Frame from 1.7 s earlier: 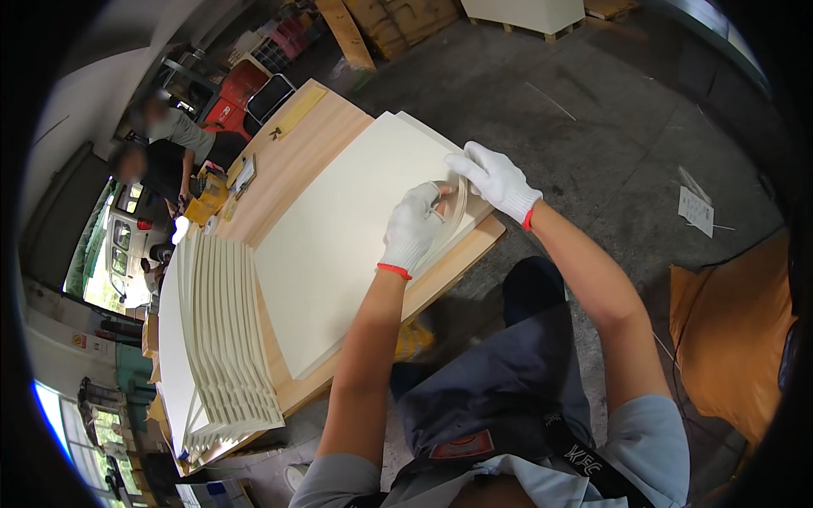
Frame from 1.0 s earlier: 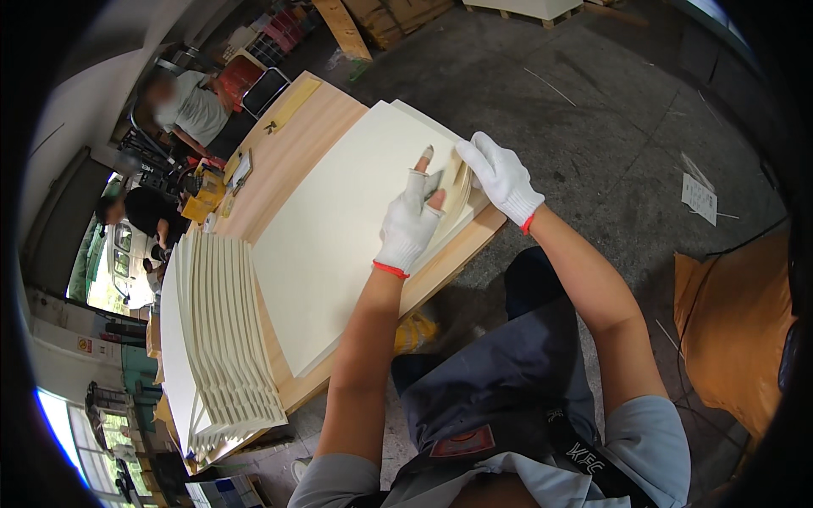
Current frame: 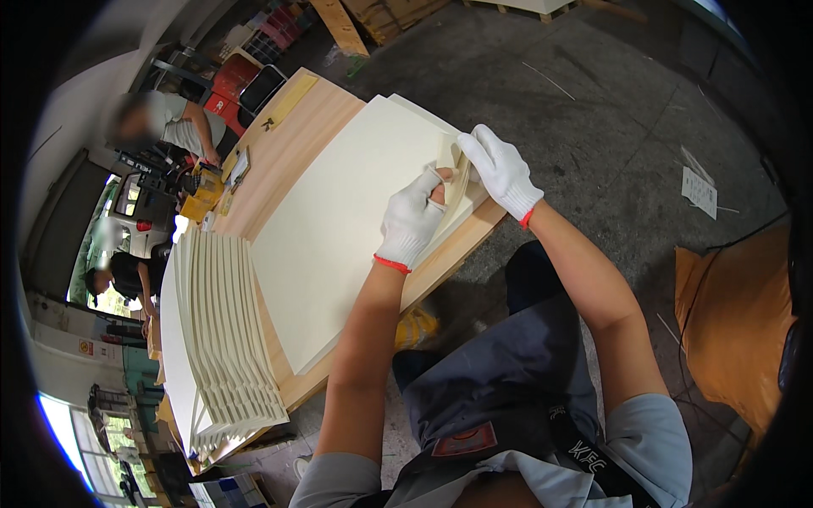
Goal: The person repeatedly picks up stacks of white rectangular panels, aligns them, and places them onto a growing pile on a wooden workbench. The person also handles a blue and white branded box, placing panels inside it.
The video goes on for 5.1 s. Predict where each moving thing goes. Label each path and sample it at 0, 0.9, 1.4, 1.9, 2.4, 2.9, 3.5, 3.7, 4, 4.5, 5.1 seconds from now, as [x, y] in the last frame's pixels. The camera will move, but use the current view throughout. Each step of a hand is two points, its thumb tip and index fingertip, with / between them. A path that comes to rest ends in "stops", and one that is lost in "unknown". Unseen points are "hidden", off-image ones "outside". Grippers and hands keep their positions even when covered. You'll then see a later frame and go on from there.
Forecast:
left hand: [447, 189]/[444, 169] [443, 189]/[449, 172] [457, 197]/[445, 171] [451, 203]/[451, 171] [450, 180]/[441, 160] [458, 193]/[443, 173] [457, 193]/[453, 170] [455, 192]/[451, 169] [453, 186]/[453, 167] [457, 192]/[456, 169] [452, 193]/[461, 175]
right hand: [464, 138]/[475, 153] [465, 146]/[480, 157] [469, 138]/[480, 160] [480, 169]/[501, 163] [462, 152]/[476, 154] [470, 138]/[478, 161] [469, 141]/[476, 154] [470, 141]/[477, 155] [470, 142]/[477, 153] [473, 143]/[482, 153] [473, 148]/[478, 155]

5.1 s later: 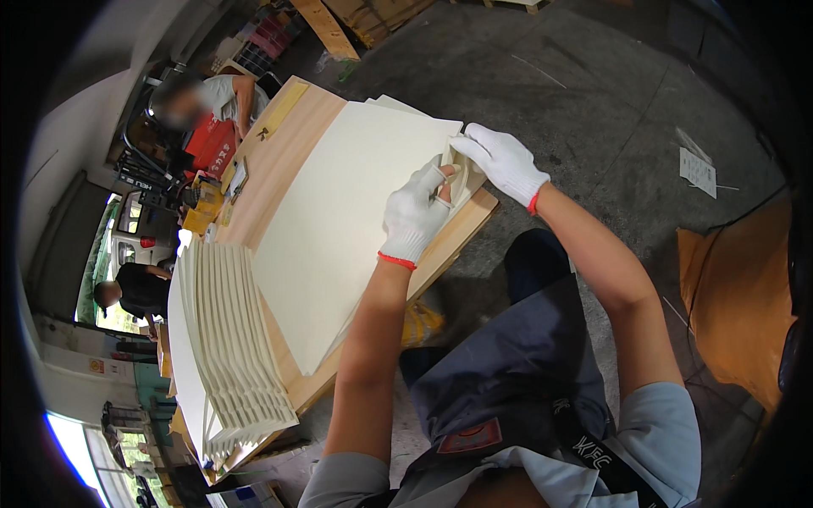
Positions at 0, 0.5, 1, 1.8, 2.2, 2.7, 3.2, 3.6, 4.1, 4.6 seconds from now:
right hand: [460, 142]/[467, 149] [462, 137]/[478, 160] [476, 159]/[493, 155] [453, 138]/[461, 149] [459, 138]/[464, 150] [460, 138]/[464, 147] [460, 138]/[468, 150] [461, 138]/[469, 153] [472, 162]/[479, 150] [464, 141]/[476, 161]

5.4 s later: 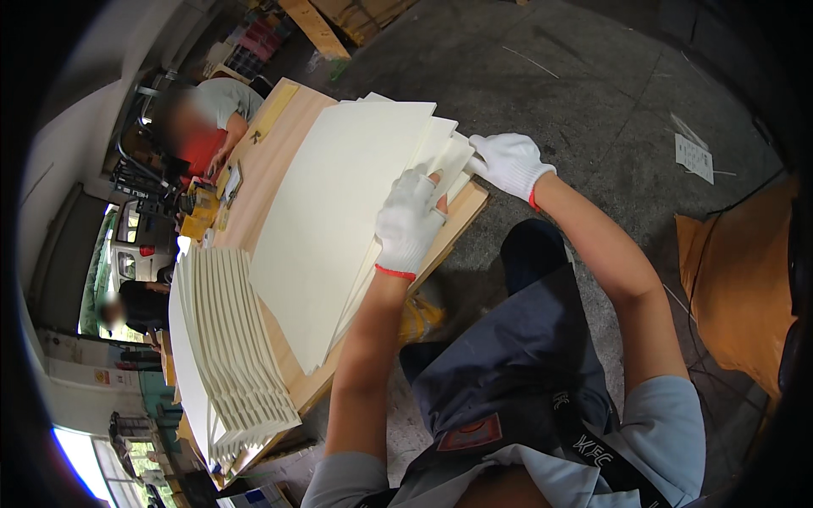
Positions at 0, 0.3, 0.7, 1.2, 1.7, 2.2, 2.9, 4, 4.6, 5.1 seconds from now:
left hand: [439, 195]/[435, 171] [433, 170]/[424, 152] [434, 182]/[427, 162] [438, 183]/[427, 163] [445, 187]/[433, 166] [438, 182]/[435, 164] [434, 181]/[436, 163] [442, 188]/[446, 162] [435, 189]/[425, 153] [398, 301]/[392, 292]
right hand: [467, 160]/[483, 154] [459, 161]/[476, 152] [445, 135]/[450, 145] [450, 135]/[454, 145] [450, 135]/[454, 138] [450, 135]/[457, 145] [451, 136]/[462, 151] [463, 131]/[470, 140] [477, 137]/[489, 145] [375, 235]/[373, 246]

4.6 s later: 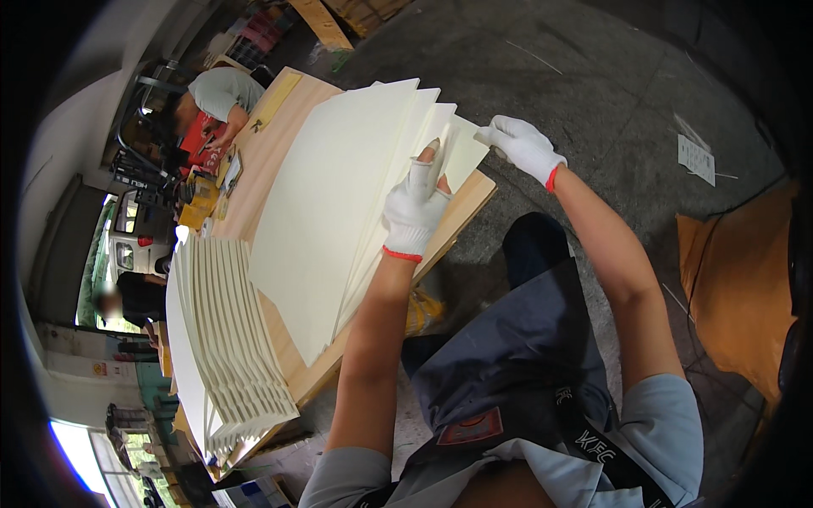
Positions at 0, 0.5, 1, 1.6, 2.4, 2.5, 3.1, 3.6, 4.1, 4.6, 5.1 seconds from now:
fanned batch of white sheets: [327, 203] [330, 217] [318, 204] [331, 216] [147, 309] [144, 324] [196, 367] stops
squared stack of white sheets: hidden hidden [251, 205] [251, 205] [251, 205] [251, 205] [251, 205] [365, 233] [311, 205] [193, 175] [218, 186]
left hand: [439, 181]/[430, 144] [401, 293]/[395, 283] [298, 343]/[306, 316] [288, 286]/[295, 275] [146, 386]/[144, 380] [148, 399]/[145, 392] [219, 432]/[222, 423] [338, 439]/[334, 430] [310, 287]/[303, 293] [238, 295]/[233, 289] [238, 302]/[231, 302]
right hand: [482, 130]/[494, 138] [378, 226]/[375, 237] [355, 214]/[366, 210] [417, 218]/[415, 223] [240, 227]/[248, 224] [220, 241]/[227, 233] [197, 328]/[207, 314] [404, 118]/[423, 93] [404, 118]/[419, 104] [375, 28]/[376, 13] [382, 69]/[381, 54]

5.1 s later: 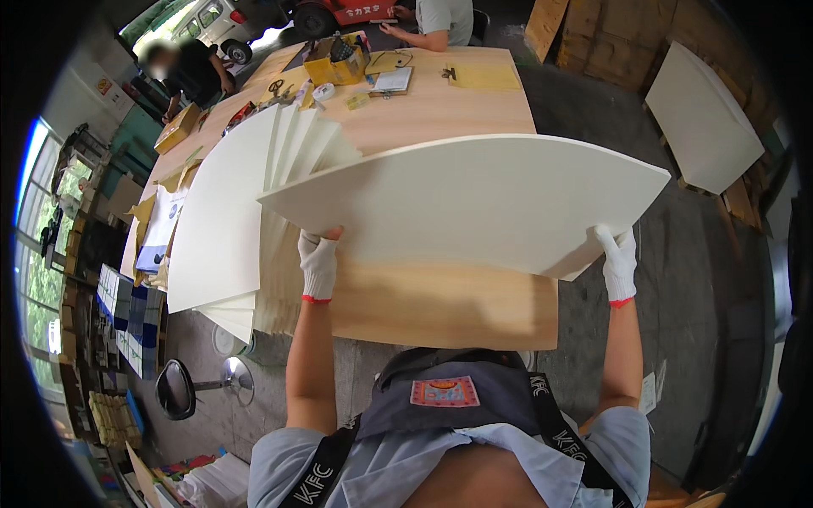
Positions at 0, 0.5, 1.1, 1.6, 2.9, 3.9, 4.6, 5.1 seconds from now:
squared stack of white sheets: [470, 206] [467, 251] [447, 272] [237, 381] hidden hidden hidden hidden
brown glasses case: [172, 246] [172, 246] [172, 246] [172, 246] [172, 246] [183, 230] stops
thin-framed eyeglasses: hidden hidden hidden hidden [126, 354] [191, 243] stops
left hand: [341, 229]/[332, 222] [370, 253]/[352, 236] [373, 297]/[354, 280] [196, 437]/[199, 429] [113, 372]/[124, 363] [182, 240]/[193, 237] [188, 244]/[197, 236] [190, 240]/[199, 231]
right hand: [596, 230]/[604, 212] [566, 257]/[583, 247] [567, 252]/[585, 233] [229, 392]/[246, 384] [129, 327]/[133, 335] [181, 249]/[188, 224] [189, 256]/[194, 228] [189, 253]/[197, 229]

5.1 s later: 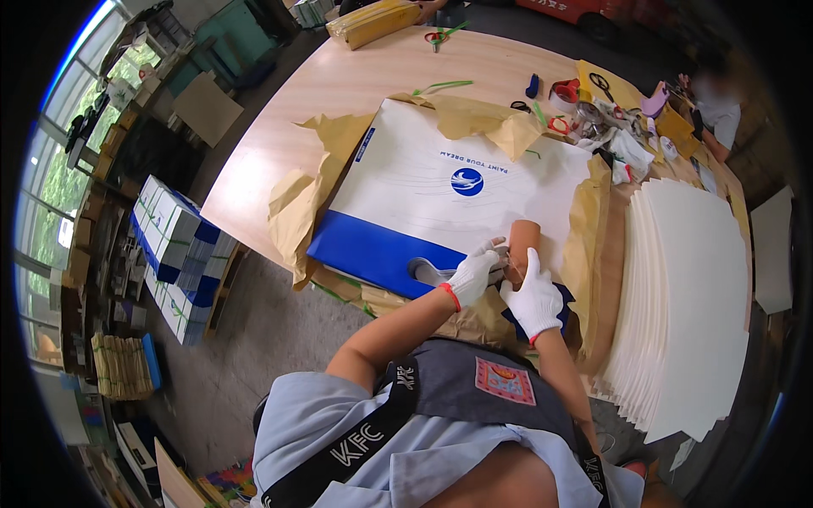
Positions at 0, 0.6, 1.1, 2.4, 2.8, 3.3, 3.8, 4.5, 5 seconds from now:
brown glasses case: [522, 249] [502, 258] [510, 259] [611, 269] [611, 261] stops
thin-framed eyeglasses: [498, 262] [545, 268] [516, 255] hidden hidden hidden hidden hidden hidden
left hand: [498, 257]/[502, 239] [491, 263]/[496, 255] [507, 276]/[503, 262] [516, 284]/[524, 270] [456, 267]/[463, 256] [409, 278]/[406, 258] [406, 279]/[405, 267] [402, 280]/[396, 270] [428, 294]/[428, 276]
right hand: [506, 285]/[535, 251] [538, 285]/[551, 259] [518, 275]/[528, 237] [617, 284]/[615, 286] [593, 411]/[589, 403] [669, 428]/[667, 419] [685, 421]/[682, 409] [667, 428]/[665, 419] [640, 437]/[637, 432]

